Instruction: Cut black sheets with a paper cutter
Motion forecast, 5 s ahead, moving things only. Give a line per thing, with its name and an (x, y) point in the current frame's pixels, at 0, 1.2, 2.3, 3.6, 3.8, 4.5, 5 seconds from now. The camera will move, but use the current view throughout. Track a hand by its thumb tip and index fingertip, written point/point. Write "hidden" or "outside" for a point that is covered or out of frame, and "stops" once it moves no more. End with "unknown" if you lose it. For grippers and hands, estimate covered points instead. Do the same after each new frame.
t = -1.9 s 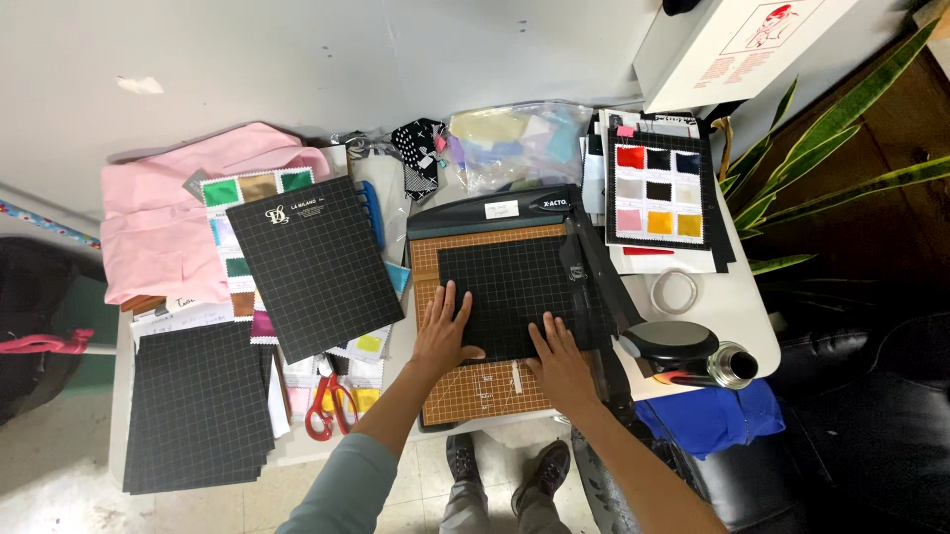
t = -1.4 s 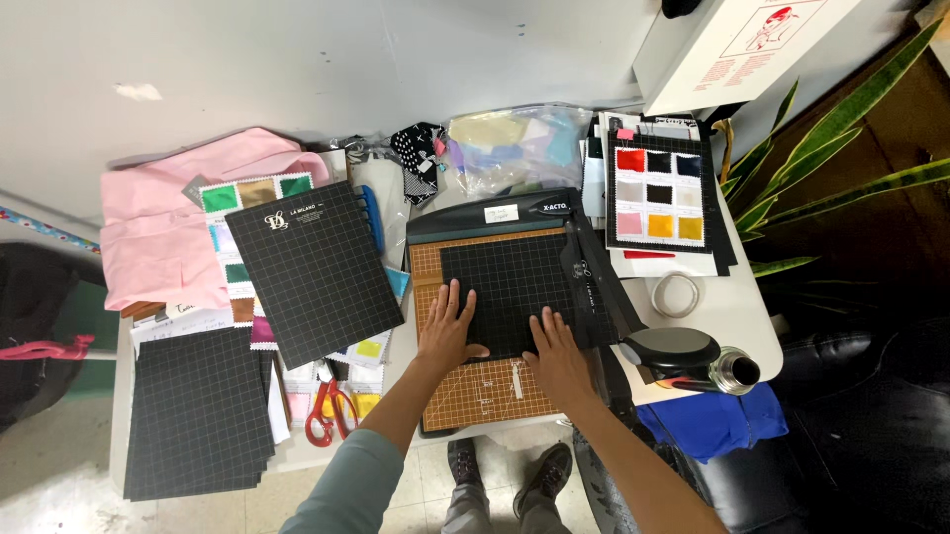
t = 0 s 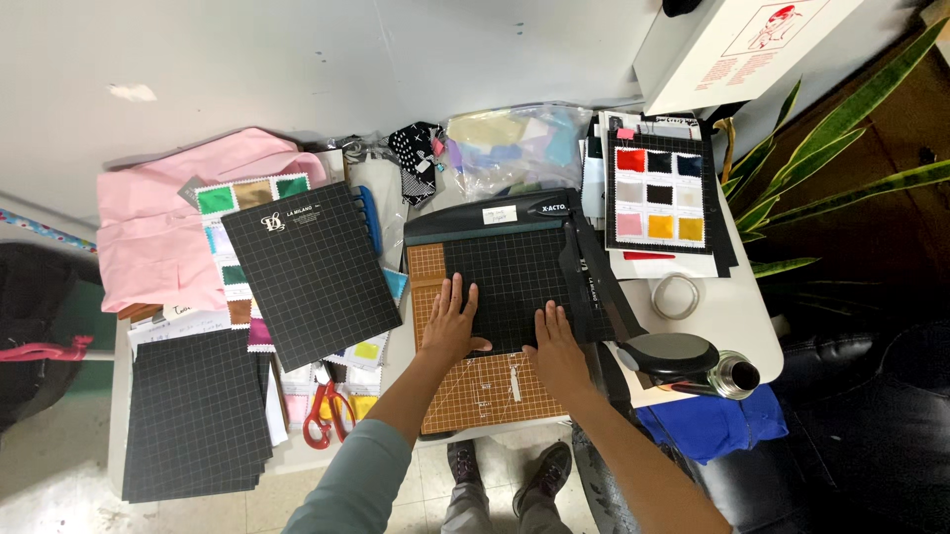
right hand: (525, 347)/(540, 314) (526, 350)/(543, 318) (532, 345)/(546, 317) (530, 342)/(545, 310) (529, 338)/(544, 307) (552, 324)/(558, 278) (626, 322)/(638, 348)

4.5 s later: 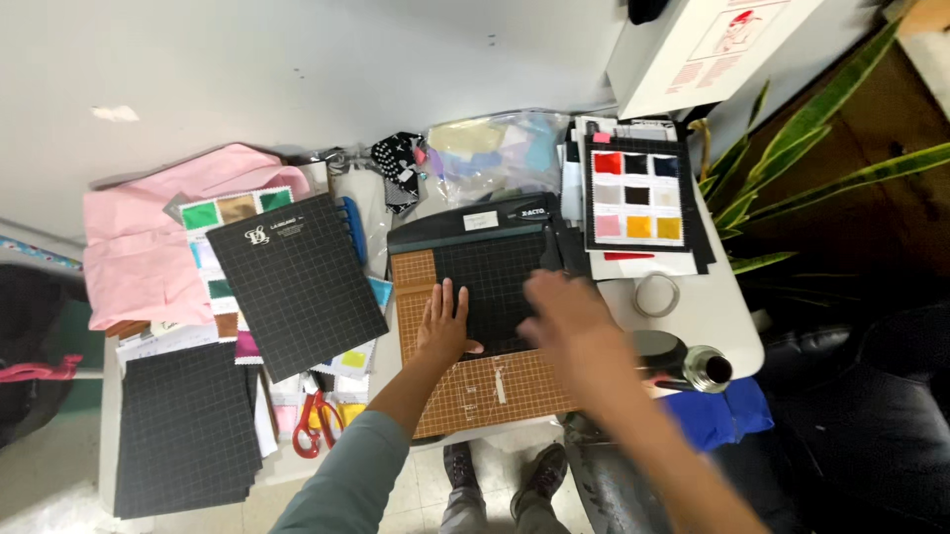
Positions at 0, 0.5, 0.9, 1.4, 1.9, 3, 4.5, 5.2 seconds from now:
black grid sheet: (505, 292) (502, 294) (498, 293) (497, 293) (497, 295) (497, 295) (493, 294) (479, 309)
paper cutter blade arm with black handle: (597, 319) (594, 318) (593, 325) (594, 333) (593, 336) (580, 338) (595, 309) (599, 303)
left hand: (482, 350)/(463, 291) (483, 348)/(463, 289) (482, 350)/(462, 289) (480, 349)/(461, 289) (480, 349)/(461, 289) (480, 349)/(461, 290) (481, 349)/(462, 288) (468, 370)/(440, 311)
right hand: (526, 327)/(530, 282) (599, 322)/(613, 347) (604, 333)/(620, 371) (599, 356)/(617, 386) (595, 364)/(607, 388) (589, 379)/(598, 397) (612, 304)/(626, 337) (545, 347)/(536, 343)

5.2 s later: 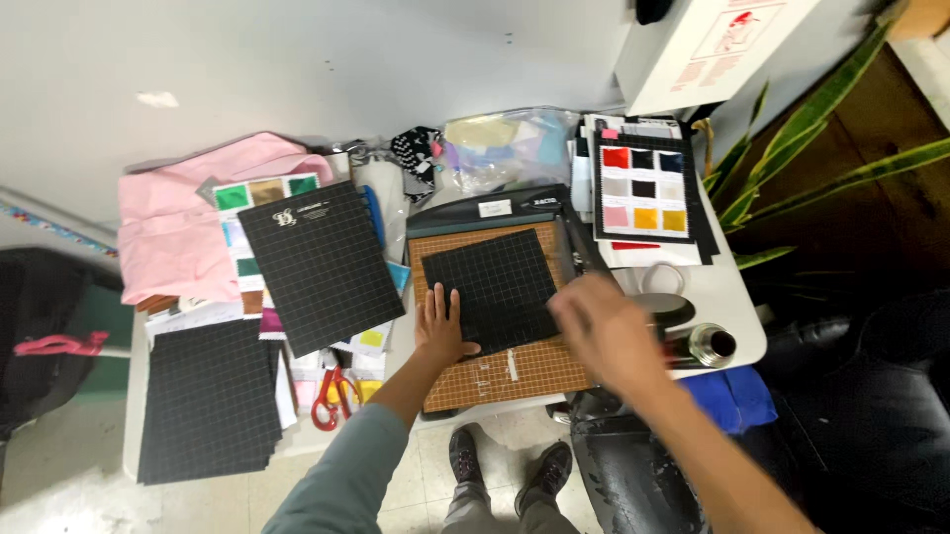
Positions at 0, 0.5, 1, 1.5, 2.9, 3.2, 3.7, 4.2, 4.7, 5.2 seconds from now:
black grid sheet: (491, 292) (470, 313) (448, 314) (229, 363) (216, 395) stops
black grid sheet: (321, 267) (321, 267) (321, 267) (321, 267) (315, 266) (325, 262) (323, 262) (318, 262) (286, 265) (387, 308)
left hand: (481, 350)/(454, 293) (418, 310)/(385, 278) (378, 317)/(379, 306) (164, 435)/(151, 414) (283, 346)/(271, 331) (315, 338)/(299, 323) (313, 333)/(302, 319) (309, 336)/(295, 320) (268, 327)/(245, 303) (329, 344)/(326, 307)
right hand: (559, 310)/(551, 306) (490, 363)/(495, 341) (479, 364)/(491, 336) (294, 377)/(309, 354) (392, 285)/(413, 273) (388, 289)/(408, 275) (395, 286)/(408, 271) (394, 285)/(407, 269) (377, 280)/(392, 265) (454, 341)/(462, 334)

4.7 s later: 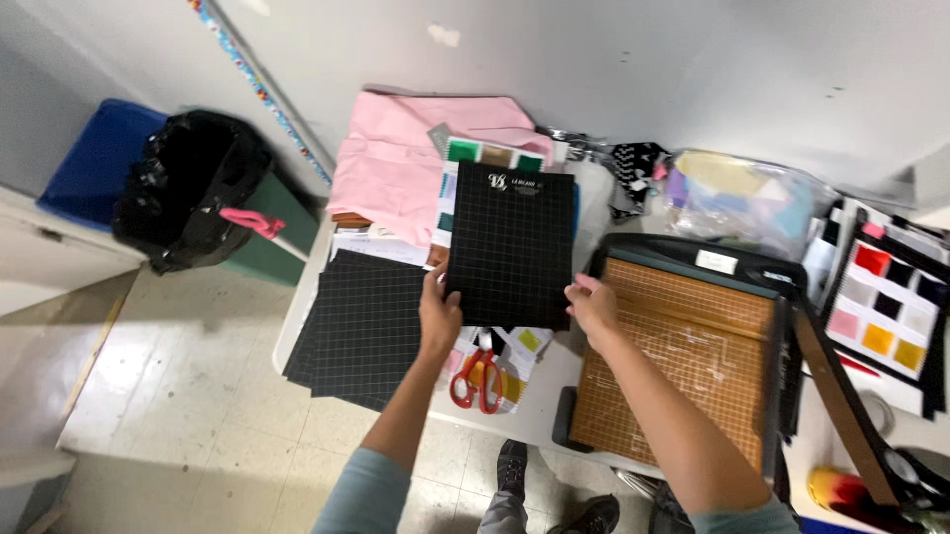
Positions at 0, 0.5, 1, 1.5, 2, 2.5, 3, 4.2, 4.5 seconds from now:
black grid sheet: (511, 246) (598, 332) (678, 391) (710, 379) (713, 379) (712, 381) (715, 384) (754, 370) (755, 363)
left hand: (457, 293)/(445, 261) (499, 331)/(510, 295) (569, 335)/(573, 310) (644, 408)/(643, 348) (640, 404)/(650, 343) (637, 409)/(644, 341) (629, 436)/(645, 347) (669, 420)/(680, 333) (672, 414)/(682, 328)
right hand: (567, 288)/(580, 277) (628, 385)/(630, 378) (665, 440)/(649, 441) (669, 430)/(646, 434) (676, 404)/(699, 369) (664, 409)/(695, 375) (652, 413)/(687, 381) (680, 398)/(714, 373) (682, 393)/(717, 367)

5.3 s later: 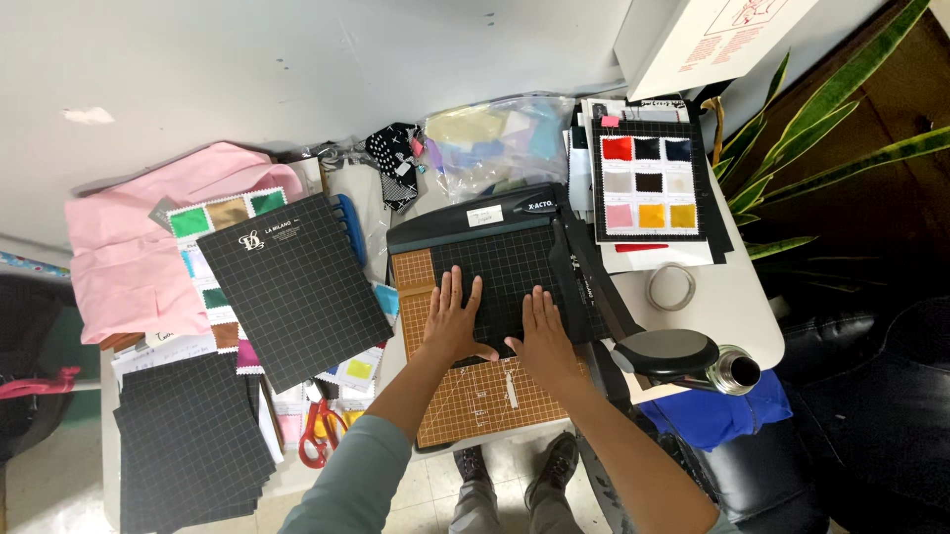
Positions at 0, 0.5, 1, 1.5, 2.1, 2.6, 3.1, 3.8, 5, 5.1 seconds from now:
right hand: (505, 339)/(526, 298) (505, 340)/(526, 299) (509, 342)/(530, 301) (508, 340)/(530, 299) (506, 340)/(529, 297) (536, 325)/(544, 265) (627, 325)/(628, 341) (626, 342)/(639, 374) (617, 361)/(631, 391) (615, 364)/(627, 391)

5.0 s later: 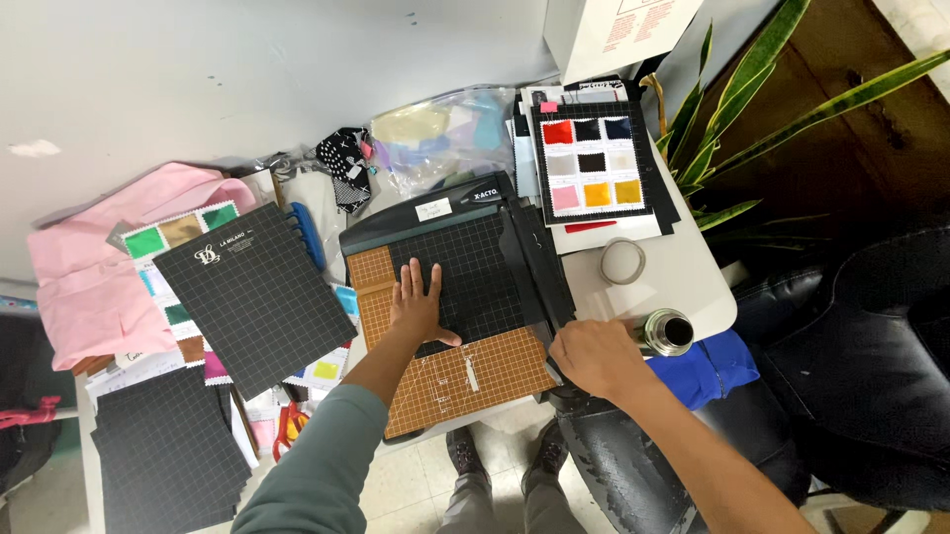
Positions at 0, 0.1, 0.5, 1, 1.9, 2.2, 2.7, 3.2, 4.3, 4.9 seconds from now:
paper cutter blade arm with black handle: (558, 306) (558, 305) (559, 307) (558, 313) (557, 314) (552, 309) (549, 316) (553, 314) (550, 286) (542, 274)
right hand: (559, 335)/(576, 362) (558, 338)/(573, 362) (559, 342)/(574, 364) (558, 345)/(574, 367) (560, 353)/(574, 369) (552, 363)/(568, 377) (556, 360)/(570, 375) (559, 359)/(572, 372) (556, 278)/(572, 312) (517, 283)/(516, 283)

